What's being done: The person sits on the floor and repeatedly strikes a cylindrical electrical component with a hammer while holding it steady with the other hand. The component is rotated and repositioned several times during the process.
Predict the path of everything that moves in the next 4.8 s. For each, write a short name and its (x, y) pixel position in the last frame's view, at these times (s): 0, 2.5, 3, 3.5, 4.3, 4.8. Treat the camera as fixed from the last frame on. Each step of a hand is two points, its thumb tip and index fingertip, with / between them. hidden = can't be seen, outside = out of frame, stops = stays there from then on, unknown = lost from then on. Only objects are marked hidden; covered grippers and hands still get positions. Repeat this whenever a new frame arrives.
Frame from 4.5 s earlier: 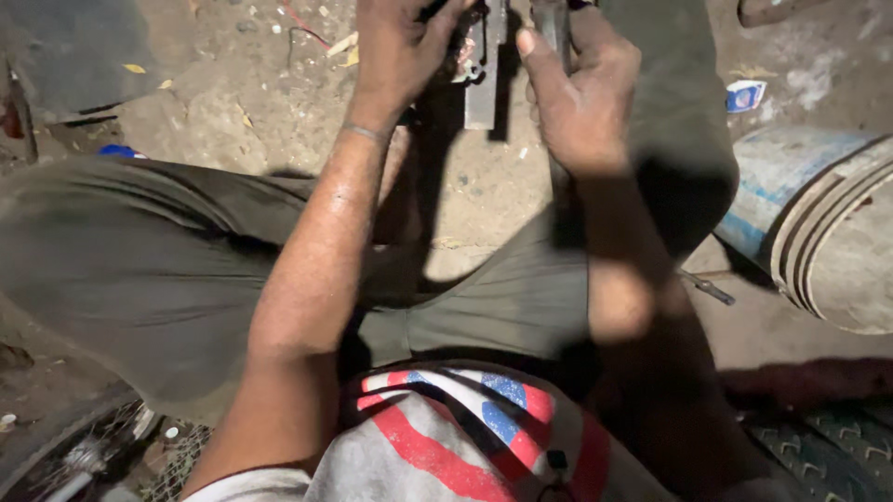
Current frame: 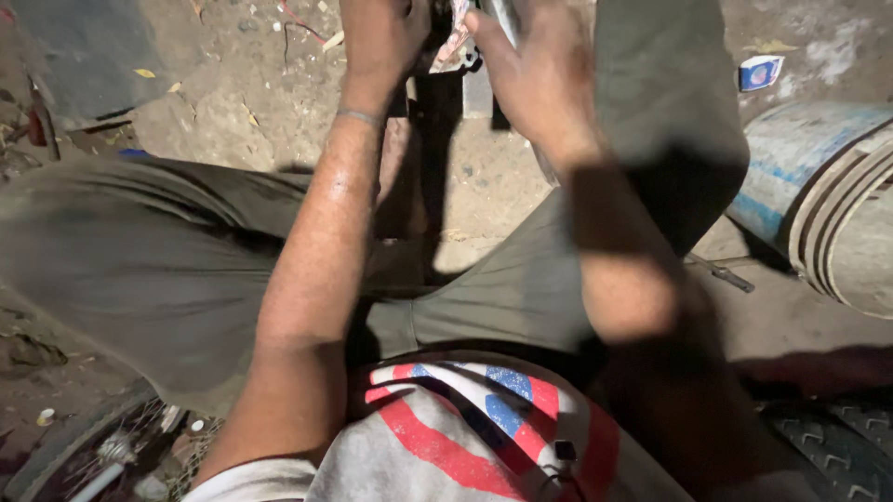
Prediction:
hammer with steel handle: (508, 25) (556, 36) (552, 40) (478, 16) (566, 27) (560, 35)
motor stator with copper windings: (449, 36) (434, 24) (440, 26) (437, 33) (425, 10) (429, 13)
left hand: outside/(411, 5) outside outside outside/(397, 0) outside outside
right hand: (475, 14)/outside outside outside (447, 4)/outside outside outside

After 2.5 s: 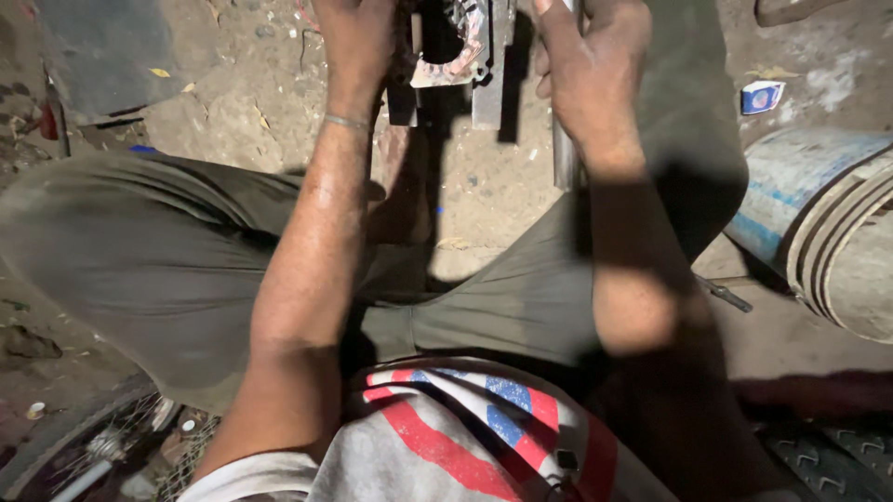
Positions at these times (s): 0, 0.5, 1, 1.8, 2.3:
hammer with steel handle: (567, 56) (563, 60) (492, 35) (577, 49) (570, 55)
left hand: outside outside/(400, 5) outside/(412, 15) outside outside
right hand: outside/(537, 16) outside/(527, 9) (463, 22)/(478, 1) outside/(565, 3) outside/(547, 13)

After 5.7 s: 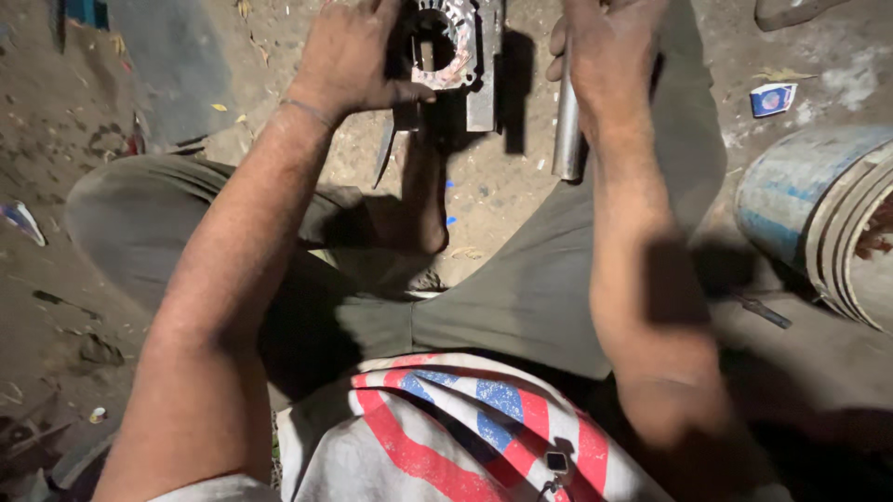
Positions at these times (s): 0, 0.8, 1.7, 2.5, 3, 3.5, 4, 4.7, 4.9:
hammer with steel handle: (572, 63) (569, 73) (573, 70) (564, 70) (559, 70) (568, 74) (567, 79) (565, 88) (566, 91)
motor stator with copper windings: hidden (441, 36) (456, 46) (456, 39) (437, 55) (444, 56) (445, 71) (443, 96) (438, 87)
right hand: outside outside/(566, 17) outside/(575, 2) outside/(570, 5) outside/(560, 6) outside/(563, 11) (569, 9)/(569, 17) (579, 22)/(567, 27) (583, 24)/(569, 28)

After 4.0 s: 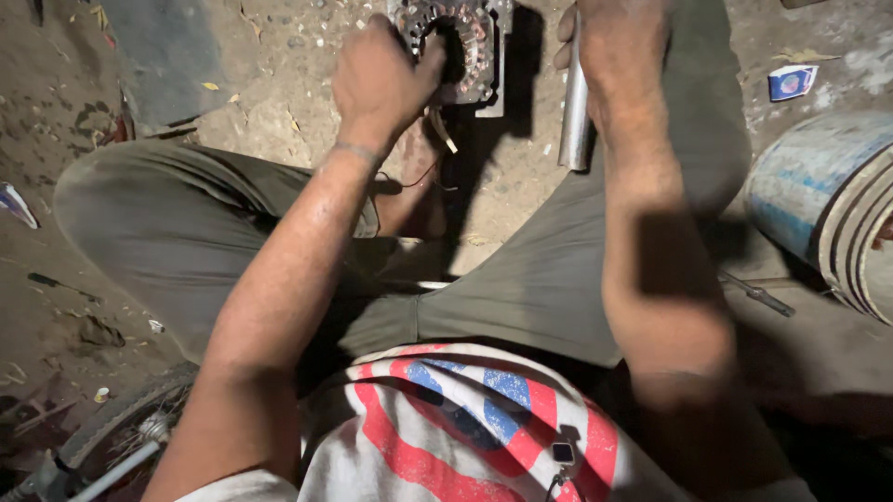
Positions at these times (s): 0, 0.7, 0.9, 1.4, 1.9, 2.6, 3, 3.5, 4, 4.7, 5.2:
hammer with steel handle: (578, 56) (575, 65) (576, 68) (581, 59) (583, 23) outside outside outside outside outside outside
motor stator with copper windings: (452, 50) (447, 75) (443, 66) (449, 32) (422, 19) stops
left hand: (436, 46)/(390, 48) (421, 70)/(394, 73) (418, 63)/(392, 70) (422, 20)/(391, 19) unknown
right hand: outside outside outside outside outside outside outside (451, 4)/outside (435, 21)/outside (460, 8)/outside outside

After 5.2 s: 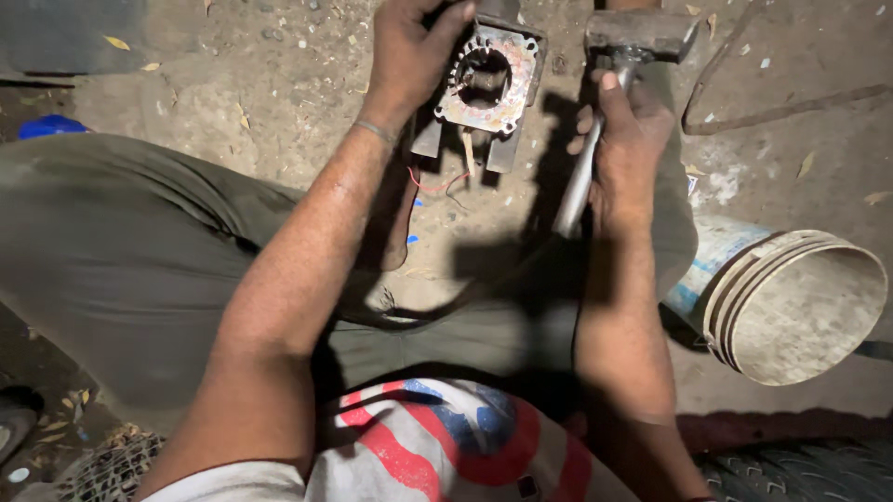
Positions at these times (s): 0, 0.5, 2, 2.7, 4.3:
hammer with steel handle: (617, 92) (602, 83) (523, 76) (504, 79) (607, 98)
left hand: (467, 10)/outside (488, 30)/(486, 19) (473, 51)/(477, 36) (484, 56)/(492, 26) unknown
right hand: (609, 72)/(593, 75) (590, 69)/(579, 85) (506, 84)/(525, 52) (493, 83)/(520, 52) (590, 93)/(602, 101)

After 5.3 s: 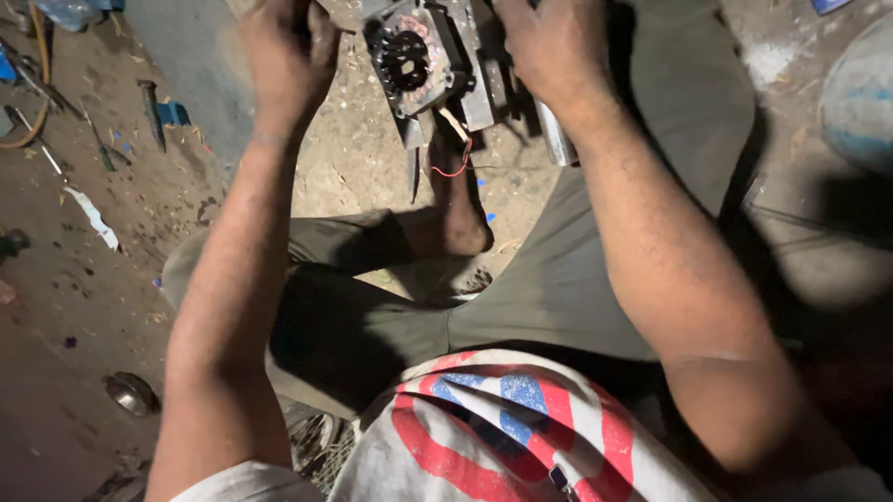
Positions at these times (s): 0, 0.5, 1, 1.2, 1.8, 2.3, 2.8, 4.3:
hammer with steel handle: (546, 10) (540, 32) (553, 17) (552, 19) outside (404, 30) (417, 23) outside
thin metal punch: (343, 31) (372, 15) (404, 8) hidden hidden hidden hidden hidden
left hand: (322, 16)/(319, 25) (368, 23)/(348, 25) (397, 5)/(399, 4) (410, 6)/(413, 2) (420, 5)/(419, 0) (427, 20)/(424, 7) (425, 10)/outside (428, 7)/(432, 12)

